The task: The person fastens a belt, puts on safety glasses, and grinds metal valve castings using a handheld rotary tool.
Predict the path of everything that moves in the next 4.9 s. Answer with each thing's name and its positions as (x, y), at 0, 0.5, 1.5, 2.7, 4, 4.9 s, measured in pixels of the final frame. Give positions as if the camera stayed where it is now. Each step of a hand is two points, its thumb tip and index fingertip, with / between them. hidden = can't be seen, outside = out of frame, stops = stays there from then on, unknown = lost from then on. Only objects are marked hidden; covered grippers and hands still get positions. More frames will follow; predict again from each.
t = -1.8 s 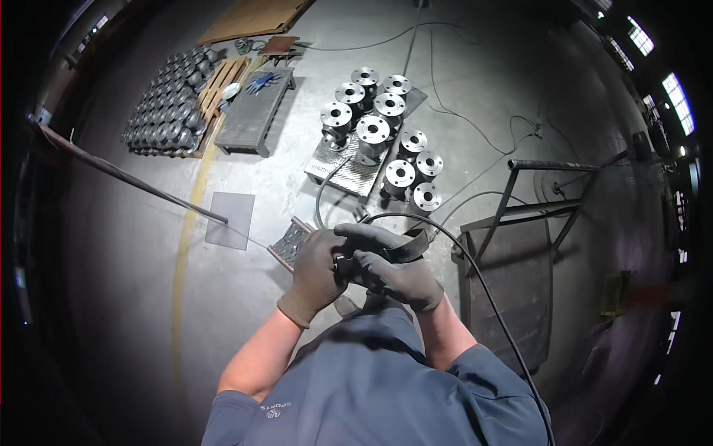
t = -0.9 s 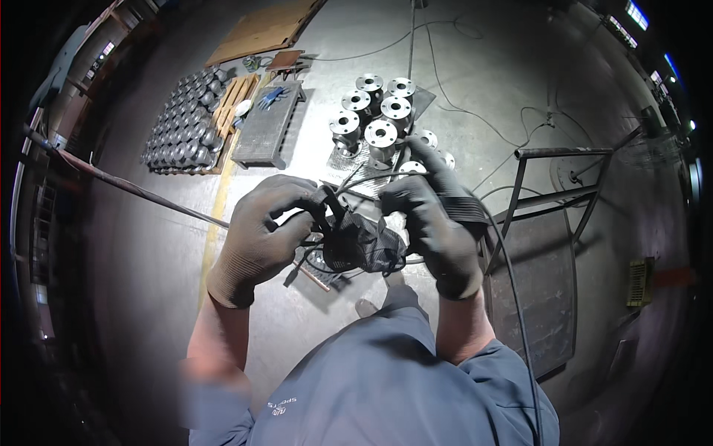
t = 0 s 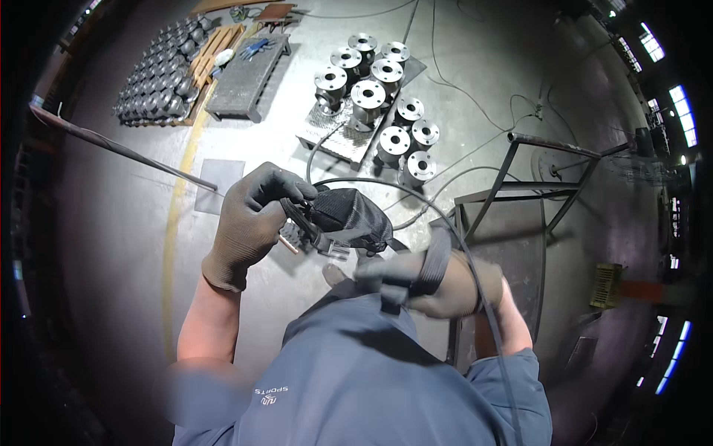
black belt pouch with buckle strap: (350, 219) (349, 269) (338, 246) (399, 258) (257, 229) (221, 248)
left hand: (287, 204)/(296, 199) (319, 287)/(318, 282) (317, 270)/(330, 253) (393, 357)/(388, 327) (183, 192)/(191, 184) (210, 232)/(216, 156)
right hand: (385, 296)/(357, 276) (346, 330)/(332, 317) (323, 294)/(324, 289) (453, 34)/(434, 38) (274, 197)/(244, 176) (200, 232)/(184, 206)

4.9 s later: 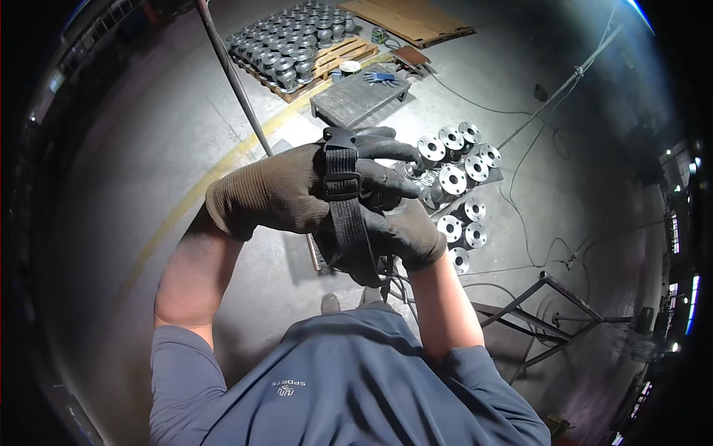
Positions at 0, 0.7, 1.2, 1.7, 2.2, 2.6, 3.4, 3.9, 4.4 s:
left hand: (371, 233)/(413, 188) (271, 354)/(266, 350) (265, 380)/(267, 378) (235, 376)/(243, 378) (218, 342)/(236, 357) (286, 321)/(299, 337) (292, 311)/(306, 323) (325, 324)/(337, 322) (343, 343)/(350, 335)
right hand: (340, 222)/(331, 191) (446, 341)/(444, 334) (443, 300)/(440, 296) (445, 330)/(441, 333) (451, 366)/(442, 367) (421, 349)/(417, 349) (379, 321)/(378, 323) (362, 320)/(364, 312) (348, 321)/(346, 321)

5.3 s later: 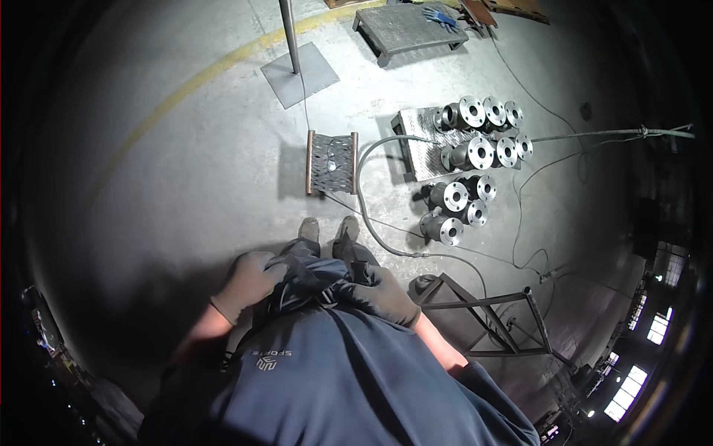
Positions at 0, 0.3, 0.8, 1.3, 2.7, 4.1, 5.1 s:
dark-framed safety glasses: (332, 164) (332, 164) (332, 164) (332, 164) (332, 164) (334, 166) (453, 163)
left hand: (279, 267)/(279, 265) (291, 278)/(291, 248) (322, 306)/(321, 283) (305, 286)/(320, 286) (304, 308)/(309, 298) (332, 183)/(328, 180) (458, 140)/(453, 141)
right hand: (342, 286)/(339, 281) (342, 286)/(338, 281) (332, 280)/(328, 275) (343, 296)/(350, 277) (323, 306)/(328, 285) (337, 154)/(330, 153) (478, 171)/(472, 168)

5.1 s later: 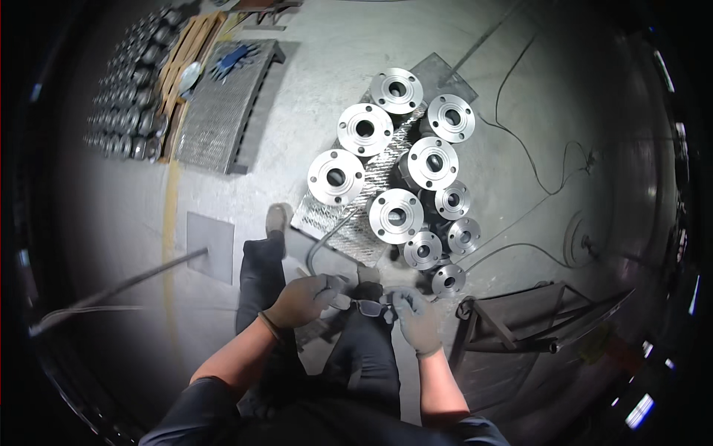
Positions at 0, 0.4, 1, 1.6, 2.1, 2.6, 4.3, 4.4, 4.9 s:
handheld rotary grinder with flexible shaft: (340, 225) (340, 225) (340, 225) (340, 225) (340, 225) (340, 225) (367, 254) (365, 250) (371, 250)
dark-framed safety glasses: (359, 306) (334, 281) (348, 266) (348, 351) hidden hidden hidden hidden hidden
left hand: (334, 291)/(334, 288) (320, 267)/(326, 263) (331, 259)/(333, 254) (289, 391)/(293, 380) (264, 365)/(272, 353) (227, 309)/(229, 292) (341, 269)/(350, 275) (339, 263)/(347, 271) (344, 267)/(346, 264)
right hand: (391, 297)/(385, 293) (353, 285)/(352, 281) (361, 282)/(364, 280) (328, 419)/(351, 409) (390, 445)/(387, 445) (374, 317)/(372, 305) (359, 268)/(347, 259) (356, 266)/(343, 257) (347, 262)/(343, 256)

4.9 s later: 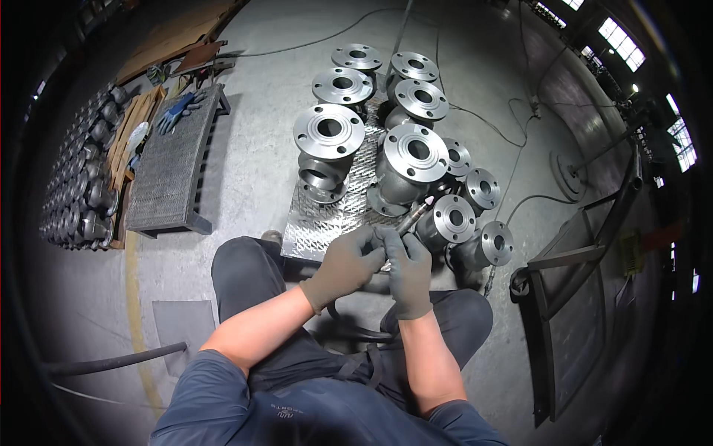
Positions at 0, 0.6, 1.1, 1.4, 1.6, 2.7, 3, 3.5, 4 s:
flanged metal valve casting: (326, 154) (331, 152) (329, 200) (333, 217) (335, 214) stops
handheld rotary grinder with flexible shaft: (405, 225) (412, 246) (414, 245) (402, 249) (399, 248) (391, 252) (395, 251) (389, 251) (421, 237)
left hand: (385, 249)/(385, 250) (319, 162)/(329, 123) (311, 209)/(326, 191) (318, 233)/(331, 218) (321, 226)/(332, 214) (326, 228)/(333, 215) (327, 229)/(332, 216) (326, 229)/(332, 216) (344, 243)/(343, 211)
right hand: (388, 234)/(377, 235) (417, 249)/(405, 240) (419, 268)/(420, 236) (420, 274)/(403, 235) (415, 269)/(397, 234) (407, 268)/(387, 238) (408, 269)/(390, 237) (400, 267)/(383, 241) (412, 257)/(415, 233)

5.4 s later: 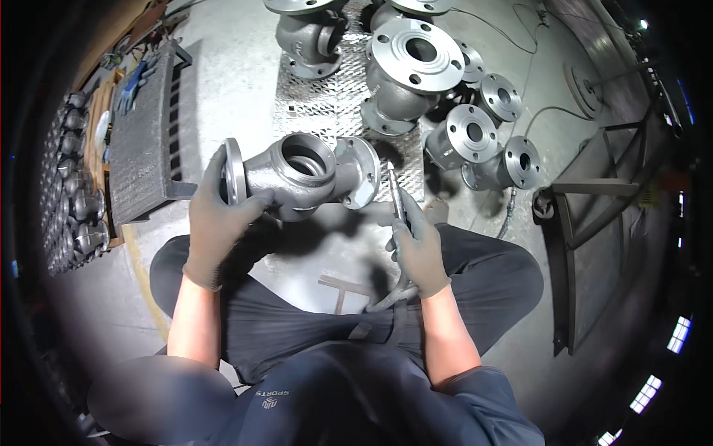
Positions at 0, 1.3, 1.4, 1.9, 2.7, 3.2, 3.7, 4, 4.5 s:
flanged metal valve casting: (299, 175) (312, 172) stops
handheld rotary grinder with flexible shaft: (397, 200) (381, 193) (383, 190) (387, 196) (409, 193) (404, 203) (403, 190) (399, 193) (397, 181)
left hand: (267, 194)/(227, 148) (325, 224)/(271, 137) (324, 224)/(270, 139) (324, 222)/(270, 136) (318, 217)/(271, 133) (322, 214)/(272, 131) (320, 211)/(271, 130) (321, 209)/(274, 128) (329, 210)/(278, 129)
right hand: (397, 225)/(400, 190) (382, 208)/(385, 177) (381, 207)/(385, 174) (386, 211)/(388, 181) (421, 202)/(399, 177) (413, 212)/(392, 186) (411, 210)/(390, 183) (407, 211)/(388, 184) (406, 196)/(387, 171)

